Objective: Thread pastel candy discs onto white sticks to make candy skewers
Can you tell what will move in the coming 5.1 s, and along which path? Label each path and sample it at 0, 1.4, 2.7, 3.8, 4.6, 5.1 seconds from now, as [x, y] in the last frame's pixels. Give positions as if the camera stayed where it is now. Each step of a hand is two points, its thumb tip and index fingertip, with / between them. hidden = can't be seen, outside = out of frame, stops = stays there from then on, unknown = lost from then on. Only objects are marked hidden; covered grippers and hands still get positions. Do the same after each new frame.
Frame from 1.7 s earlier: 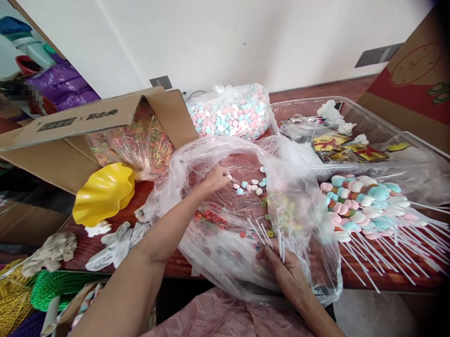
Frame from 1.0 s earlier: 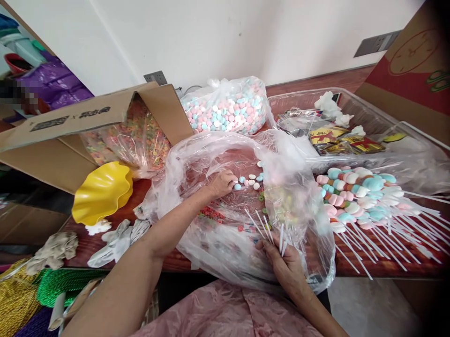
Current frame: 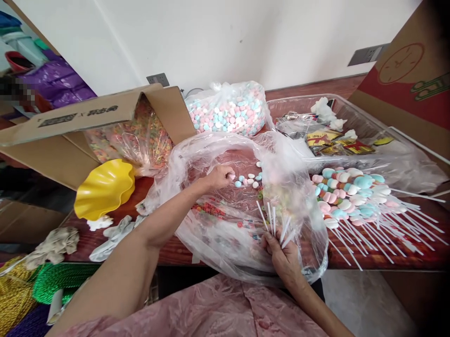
bunch of white sticks: hidden [253, 245] [263, 239] [266, 244] [285, 232] [296, 225]
white skewer stick: hidden [240, 227] [243, 230] [249, 235] [269, 226] [282, 220]
pink candy disc: [231, 176] [211, 213] [211, 216] [219, 223] [259, 219] [281, 217]
left hand: [231, 178]/[233, 181] [220, 219]/[223, 210] [221, 222]/[223, 215] [234, 229]/[234, 221] [249, 205]/[245, 213] [245, 201]/[250, 204]

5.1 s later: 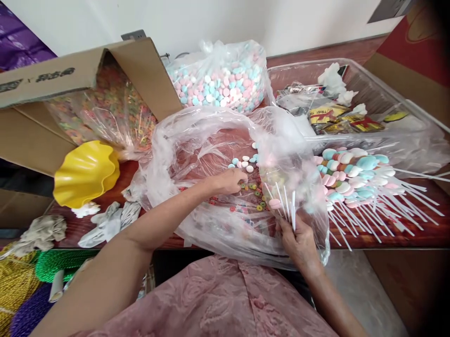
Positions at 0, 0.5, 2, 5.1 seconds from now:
bunch of white sticks: [290, 210] [287, 217] [251, 229] [286, 219]
white skewer stick: [276, 205] [267, 207] [234, 215] [264, 209]
pink candy disc: [275, 203] [267, 207] [235, 216] [266, 211]
orange gummy ring: hidden [229, 186] [212, 199] [260, 205]
left hand: [238, 186]/[243, 188] [225, 186]/[226, 190] [210, 200]/[210, 186] [244, 163]/[245, 166]
right hand: [280, 216]/[274, 220] [273, 223]/[273, 235] [247, 233]/[243, 242] [270, 223]/[268, 233]

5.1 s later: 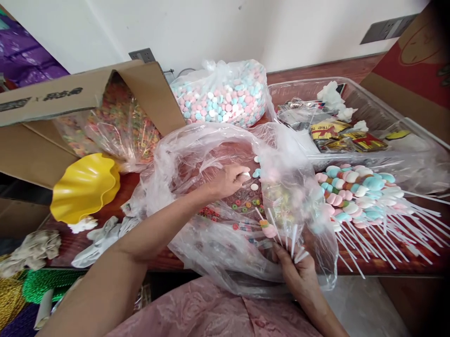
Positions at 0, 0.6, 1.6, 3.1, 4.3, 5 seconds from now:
bunch of white sticks: [292, 242] [252, 239] [253, 250] [257, 245] [264, 243] [259, 242]
white skewer stick: [269, 229] [234, 232] [234, 233] [243, 235] [245, 232] [239, 232]
pink candy disc: [270, 231] [236, 234] [235, 235] [243, 237] [248, 236] [241, 236]
white candy disc: [245, 175] [199, 217] [205, 220] hidden [236, 226] [229, 226]
orange gummy ring: [264, 225] [228, 228] [227, 230] hidden [243, 231] [237, 231]
left hand: [247, 180]/[248, 183] [206, 216]/[207, 206] [211, 222]/[215, 220] unknown
right hand: [276, 246]/[274, 256] [249, 254]/[248, 264] [246, 255]/[233, 244] [249, 251]/[245, 258] [263, 257]/[258, 262] [250, 250]/[250, 262]

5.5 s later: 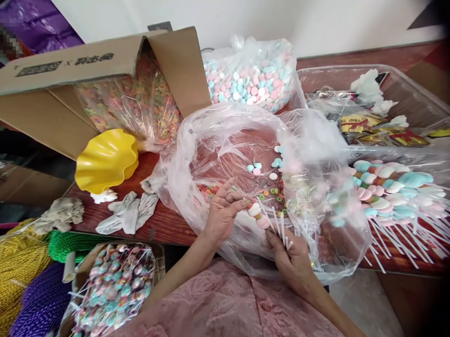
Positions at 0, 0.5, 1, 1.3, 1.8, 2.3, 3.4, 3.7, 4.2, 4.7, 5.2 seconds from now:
bunch of white sticks: [283, 230] [290, 224] [312, 224] [310, 225] [308, 224] [306, 224] [281, 228] [278, 241] [286, 227] [282, 218] [263, 237]
white skewer stick: [262, 219] [270, 214] [287, 212] [286, 213] [285, 212] [283, 213] [260, 217] [259, 220] [259, 216] [254, 209] [254, 212]
pink candy disc: [264, 223] [271, 220] [290, 217] [289, 219] [288, 217] [286, 219] [264, 221] [265, 226] [265, 222] [259, 214] [259, 214]
white candy disc: [255, 210] [269, 210] [285, 206] [283, 208] [282, 207] [280, 208] [255, 211] [256, 214] [254, 210] [250, 202] [248, 204]
blue candy disc: [250, 168] [250, 168] [254, 165] [251, 163] [254, 165] [252, 175] [237, 194] [239, 196] [241, 198] [238, 191] [239, 196]
pink candy disc: [257, 172] [257, 172] [257, 172] [257, 172] [256, 169] [251, 178] hidden hidden [237, 195] [236, 186] [237, 192]
orange gummy ring: [259, 216] [274, 214] [287, 212] [286, 214] [285, 213] [283, 214] [259, 217] [261, 220] [260, 216] [254, 208] hidden
green gummy ring: [249, 203] [267, 203] [282, 200] [280, 201] [279, 200] [276, 202] [249, 204] [250, 209] [248, 204] [245, 196] hidden
left hand: [249, 200]/[237, 175] [270, 201]/[258, 178] [255, 170]/[251, 172] [250, 164]/[250, 164] [255, 172]/[257, 172] [252, 176]/[255, 178] [241, 200]/[236, 188] [244, 204]/[237, 190] [240, 203]/[241, 196] [242, 195]/[235, 185] [240, 186]/[243, 190]
right hand: [271, 236]/[272, 248] [278, 229]/[278, 238] [292, 225]/[291, 238] [292, 227]/[291, 239] [292, 226]/[287, 234] [291, 228]/[294, 244] [276, 237]/[274, 247] [282, 243]/[267, 237] [272, 237]/[277, 254] [262, 224]/[263, 239] [269, 235]/[257, 219]

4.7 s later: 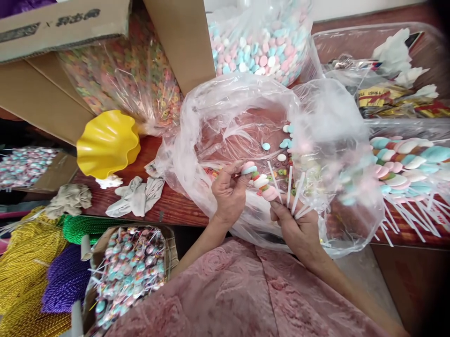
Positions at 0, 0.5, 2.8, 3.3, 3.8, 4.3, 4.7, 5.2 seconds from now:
bunch of white sticks: [295, 197] [272, 216] hidden hidden [346, 218] [341, 220] [345, 214] [280, 204]
white skewer stick: hidden hidden hidden hidden [319, 204] [301, 194] [298, 188] [259, 189]
blue candy disc: [266, 146] [266, 146] [266, 146] [277, 139] [288, 142] [288, 147] [267, 152] [237, 172]
left hand: [254, 173]/[246, 163] [251, 164]/[253, 170] [260, 154]/[252, 163] [275, 142]/[272, 144] [282, 148]/[289, 146] [285, 150]/[289, 149] [275, 161]/[272, 150] [242, 178]/[234, 163]
right hand: [274, 203]/[274, 217] [279, 215]/[267, 199] unknown

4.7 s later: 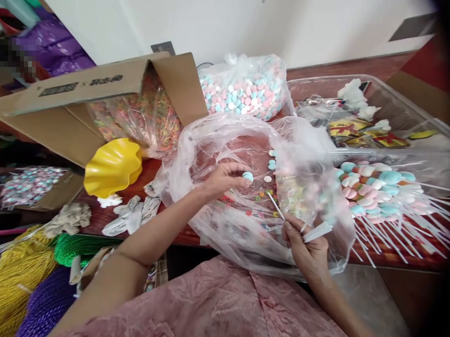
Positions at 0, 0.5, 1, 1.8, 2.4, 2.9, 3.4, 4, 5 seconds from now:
bunch of white sticks: [316, 232] [263, 223] [264, 233] [261, 233] [305, 223] [313, 226] [320, 228] [301, 228] [282, 230]
white skewer stick: [277, 208] [244, 208] [242, 212] [241, 218] [280, 211] [286, 213] [291, 212] [275, 213] [261, 216]
blue candy disc: [247, 176] [219, 194] [220, 195] [227, 200] [281, 211] [286, 213] [292, 212] [276, 214] [259, 216]
green gummy ring: hidden hidden hidden hidden hidden [261, 197] [273, 193] [261, 194] [253, 209]
left hand: [252, 184]/[252, 174] [225, 199]/[219, 186] [226, 202]/[220, 189] [231, 206]/[229, 198] [256, 196]/[264, 199] [256, 198]/[256, 203] [267, 190]/[271, 194] [264, 198]/[261, 193] [260, 211]/[262, 213]
right hand: [284, 225]/[277, 217] [263, 230]/[249, 214] [265, 236]/[248, 218] [244, 233]/[235, 233] [284, 225]/[280, 230] [289, 227]/[285, 233] [294, 226]/[287, 229] [282, 230]/[277, 235] [265, 230]/[258, 230]

